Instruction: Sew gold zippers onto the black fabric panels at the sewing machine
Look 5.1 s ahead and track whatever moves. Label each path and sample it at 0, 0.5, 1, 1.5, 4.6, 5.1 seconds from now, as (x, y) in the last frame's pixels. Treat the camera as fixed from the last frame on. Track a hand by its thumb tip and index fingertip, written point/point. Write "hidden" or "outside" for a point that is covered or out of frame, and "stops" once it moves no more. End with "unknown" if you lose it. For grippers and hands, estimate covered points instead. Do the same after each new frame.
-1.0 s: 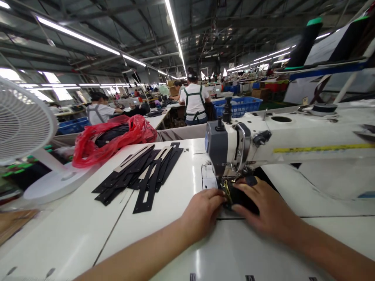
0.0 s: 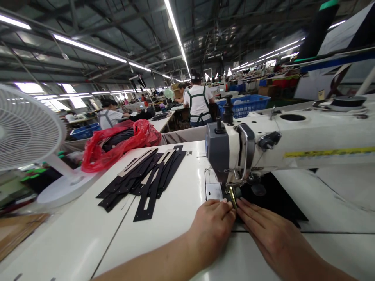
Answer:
black fabric panel with gold zipper: (264, 197) (265, 191) (259, 188) (258, 187) (279, 234) (279, 237)
left hand: (235, 215)/(239, 214) (230, 210)/(233, 203) (227, 206)/(231, 204) (227, 200)/(228, 201) (225, 207)/(229, 201) (227, 205)/(229, 203)
right hand: (257, 221)/(236, 211) (248, 210)/(234, 200) (249, 203)/(235, 198) (246, 198)/(234, 196) unknown

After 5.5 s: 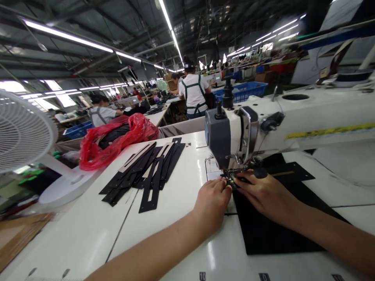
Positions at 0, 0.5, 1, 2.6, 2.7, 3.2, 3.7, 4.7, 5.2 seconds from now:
black fabric panel with gold zipper: (281, 215) (278, 215) (277, 215) (288, 203) (297, 211) outside outside outside (228, 280)
left hand: (230, 191)/(232, 190) (231, 188)/(232, 191) (228, 187)/(231, 188) (227, 194)/(233, 195) (227, 210)/(236, 211) outside/(284, 246) outside (189, 225)/(184, 224) (211, 256)/(211, 215)
right hand: (242, 187)/(235, 184) (243, 186)/(235, 184) (241, 183)/(234, 182) (245, 195)/(237, 178) (256, 218)/(246, 191) outside outside (249, 208)/(267, 217) (251, 209)/(270, 217)

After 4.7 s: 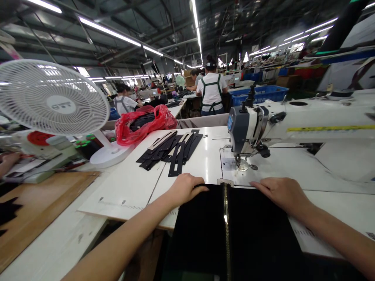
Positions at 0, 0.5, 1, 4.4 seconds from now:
black fabric panel with gold zipper: (229, 234) (233, 207) (233, 192) hidden
left hand: (207, 188)/(203, 188) (223, 205)/(225, 182) (221, 206)/(221, 181) (254, 251)/(254, 226)
right hand: (254, 181)/(267, 193) (255, 182)/(269, 192) (258, 179)/(272, 188) outside

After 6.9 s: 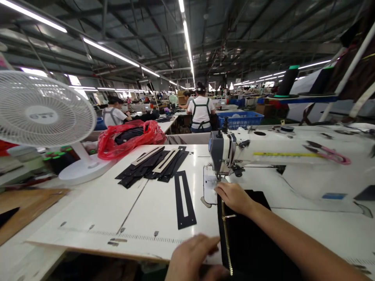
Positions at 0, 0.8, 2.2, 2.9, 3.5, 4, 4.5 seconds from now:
black fabric panel with gold zipper: (249, 234) (264, 227) (254, 221) (254, 220) (254, 223) (255, 225) (254, 219)
black slotted zipper facing strip: (184, 198) (184, 198) (184, 198) (188, 226) (189, 230) (226, 226) (221, 221)
right hand: (215, 189)/(218, 190) (259, 194)/(263, 191) (245, 254)/(234, 207) (233, 210)/(226, 193) (233, 213)/(225, 195) (235, 215)/(224, 195) (232, 218)/(220, 197)

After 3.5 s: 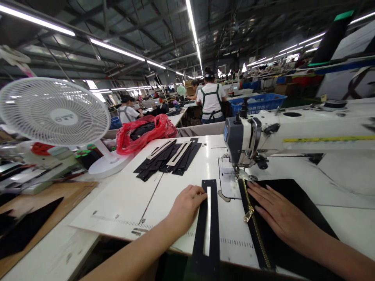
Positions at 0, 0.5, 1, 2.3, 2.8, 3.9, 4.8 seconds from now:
black fabric panel with gold zipper: (284, 222) (286, 226) (284, 218) (283, 211) (282, 201) (277, 193) (280, 194)
black slotted zipper facing strip: (207, 225) (250, 221) (248, 213) (248, 209) (248, 203) (248, 198) (248, 198)
left hand: (200, 200)/(210, 197) (242, 203)/(248, 199) (236, 203)/(245, 196) (244, 199)/(247, 193) (242, 190)/(244, 187) (241, 186)/(243, 183) (241, 192)/(246, 189)
right hand: (257, 210)/(246, 190) (260, 212)/(245, 191) (256, 216)/(241, 192) (260, 214)/(244, 193) (259, 202)/(246, 181) (260, 198)/(246, 178) (262, 200)/(246, 182)

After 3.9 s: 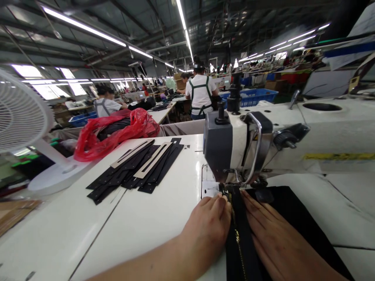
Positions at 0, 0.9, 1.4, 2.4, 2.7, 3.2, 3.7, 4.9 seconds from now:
black fabric panel with gold zipper: (281, 230) (287, 233) (281, 221) (276, 222) (279, 227) (278, 222) (280, 222) (276, 196)
black slotted zipper facing strip: (238, 238) (238, 235) (236, 223) (238, 219) (238, 218) (237, 218) (234, 216) (235, 199)
left hand: (228, 213)/(232, 205) (228, 225)/(236, 218) (224, 210)/(230, 207) (226, 217)/(230, 208) (224, 216)/(231, 207) (228, 217)/(233, 211) (229, 237)/(235, 230) (225, 210)/(230, 206)
right hand: (255, 232)/(236, 203) (258, 236)/(235, 210) (251, 220)/(233, 197) (240, 200)/(235, 201) (239, 198)/(238, 205) (239, 189)/(241, 198) (263, 253)/(241, 231) (255, 209)/(234, 206)

